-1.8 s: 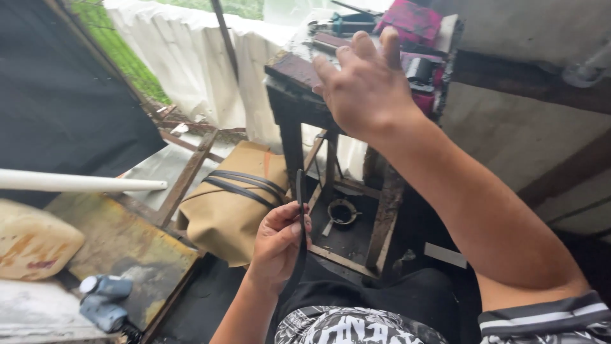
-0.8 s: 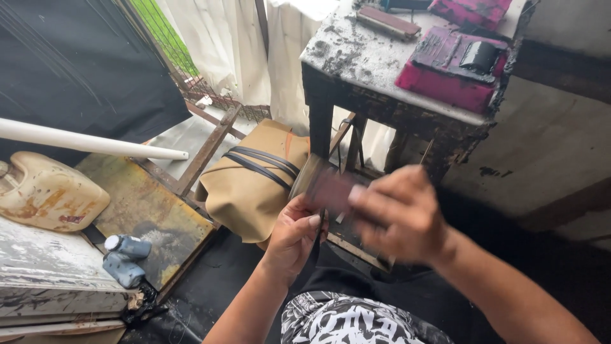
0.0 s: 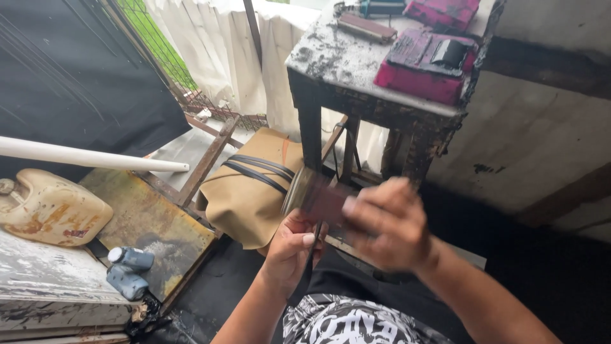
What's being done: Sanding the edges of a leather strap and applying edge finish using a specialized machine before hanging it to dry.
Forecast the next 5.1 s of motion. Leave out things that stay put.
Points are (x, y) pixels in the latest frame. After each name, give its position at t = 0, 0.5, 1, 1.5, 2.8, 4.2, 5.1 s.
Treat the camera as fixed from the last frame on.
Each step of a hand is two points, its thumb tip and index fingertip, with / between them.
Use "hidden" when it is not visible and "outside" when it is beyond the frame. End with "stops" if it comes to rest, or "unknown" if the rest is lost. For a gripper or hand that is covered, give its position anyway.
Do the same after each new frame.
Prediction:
black leather strap: (311, 253) (322, 236) (315, 242) (323, 229) (303, 223) (317, 185) (305, 183)
large brown sanding block: (327, 201) (341, 175) (336, 183) (335, 155) (325, 153) (310, 227) (309, 228)
left hand: (311, 240)/(320, 196) (319, 229)/(329, 195) (317, 214)/(318, 181) (323, 210)/(320, 171) (301, 233)/(299, 205) (309, 225)/(307, 196) (299, 220)/(298, 185)
right hand: (345, 234)/(347, 212) (351, 214)/(355, 195) (355, 221)/(349, 200) (357, 194)/(354, 152) (339, 185)/(348, 148) (339, 234)/(329, 220) (337, 242)/(333, 217)

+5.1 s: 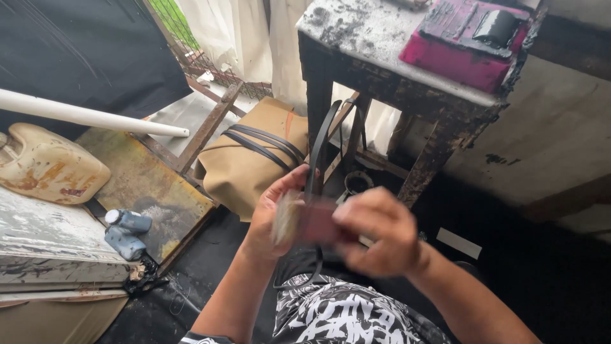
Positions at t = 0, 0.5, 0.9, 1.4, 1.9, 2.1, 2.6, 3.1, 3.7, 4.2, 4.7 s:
black leather strap: (313, 167) (320, 208) (320, 195) (294, 215) (297, 222) (302, 188) (282, 170) (287, 154) outside (364, 185) (367, 155)
large brown sanding block: (315, 222) (321, 146) (314, 115) (311, 182) (319, 189) (290, 268) outside outside outside (377, 5) outside
left hand: (303, 207)/(305, 168) (312, 212)/(307, 190) (311, 236)/(315, 217) (289, 217)/(293, 170) (298, 216)/(306, 183) (292, 209)/(303, 167) (267, 204)/(271, 176) (265, 181)/(269, 161) (208, 5)/outside (364, 35)/outside outside
right hand: (343, 237)/(342, 210) (336, 184)/(328, 143) (322, 159)/(322, 125) (318, 220)/(321, 184) (334, 216)/(335, 192) (321, 272)/(309, 248) (373, 16)/outside (308, 142)/(309, 141) outside (498, 128)/(464, 124) (500, 113)/(471, 105)

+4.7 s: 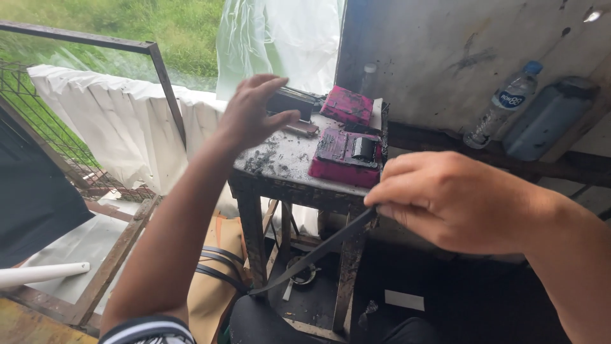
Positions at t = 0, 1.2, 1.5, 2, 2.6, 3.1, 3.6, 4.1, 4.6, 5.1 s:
black leather strap: (305, 262) (306, 133) (308, 135) (308, 140) (342, 145) (338, 144) (379, 149) (367, 147) (400, 152) (391, 150)
left hand: (296, 120)/(289, 86) (290, 131)/(295, 121) (284, 134)/(286, 124) (288, 136)/(291, 130) (325, 141)/(325, 135) (303, 139)/(302, 132) (343, 144)/(344, 143) (326, 139)/(327, 138) (362, 145)/(362, 142) (346, 139)/(347, 140)
right hand: (384, 210)/(365, 207) (357, 131)/(348, 128) (355, 138)/(344, 134) (359, 144)/(349, 143) (402, 155)/(393, 149) (421, 156)/(412, 152) (463, 163)/(458, 162) (481, 168)/(477, 165) (526, 182)/(521, 176) (544, 185)/(539, 180)

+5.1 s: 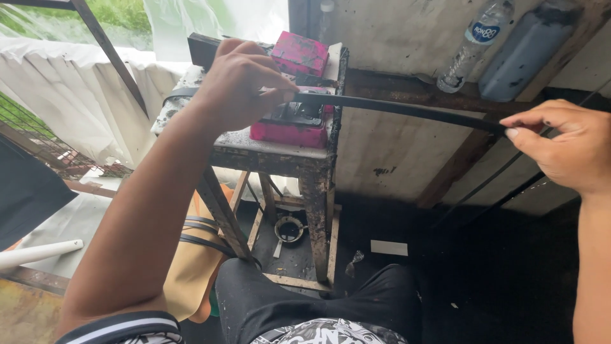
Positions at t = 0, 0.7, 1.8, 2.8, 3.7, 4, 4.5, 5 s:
black leather strap: (348, 101) (373, 98) (284, 89) (299, 98) (361, 97) (363, 103) (269, 90) (259, 98)
left hand: (295, 92)/(297, 93) (329, 89)/(330, 95) (238, 57)/(250, 36) (261, 95)/(258, 97) (332, 86)/(332, 89) (342, 94)/(345, 93) (182, 87)/(185, 80) (180, 93)/(176, 98)
right hand: (511, 128)/(506, 123) (545, 103)/(537, 89) (353, 91)/(342, 90) (368, 98)/(351, 103) (448, 104)/(422, 108) (406, 101)/(385, 95) (383, 95)/(363, 99) (367, 101)/(347, 104)

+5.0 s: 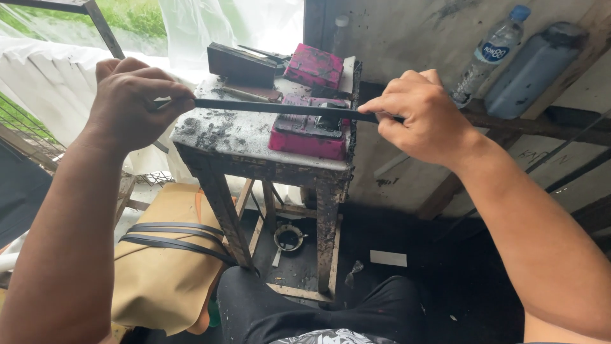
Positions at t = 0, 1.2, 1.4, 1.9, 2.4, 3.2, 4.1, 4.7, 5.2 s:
black leather strap: (277, 108) (393, 117) (396, 116) (412, 115) (416, 115) (295, 98) (354, 114) (429, 123) (464, 125)
left hand: (197, 100)/(193, 105) (332, 95)/(328, 103) (328, 86)/(329, 94) (357, 87)/(355, 91) (378, 97)/(374, 102) (204, 87)/(202, 85) (255, 99)/(249, 104) (324, 97)/(317, 114) (357, 64)/(348, 61)
right hand: (384, 114)/(364, 116) (529, 150)/(516, 141) (512, 159)/(497, 150) (489, 158)/(455, 168) (454, 109)/(424, 120) (396, 109)/(376, 102) (439, 120)/(419, 118) (525, 133)/(506, 129) (514, 143)/(494, 143)

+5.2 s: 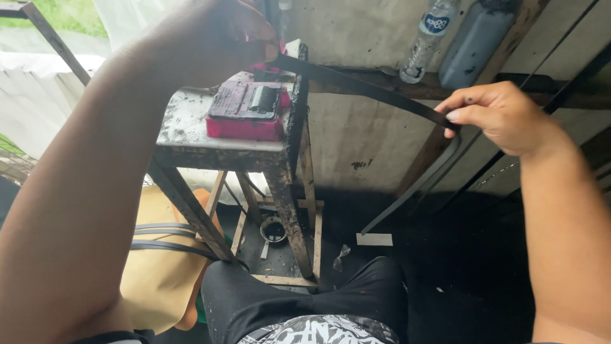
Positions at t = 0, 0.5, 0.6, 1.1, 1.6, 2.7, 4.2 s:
black leather strap: (396, 100) (386, 100) (378, 99) (337, 89) (274, 85) (298, 95) (492, 94)
left hand: (276, 49)/(274, 47) (291, 45)/(287, 59) (295, 56)/(290, 65) (207, 60)/(220, 72) (94, 88)/(92, 80) (139, 94)/(136, 100) (307, 80)/(308, 85)
right hand: (451, 114)/(434, 116) (407, 101)/(385, 120) (394, 91)/(375, 110) (363, 85)/(355, 88) (349, 83)/(341, 84) (374, 91)/(358, 95) outside

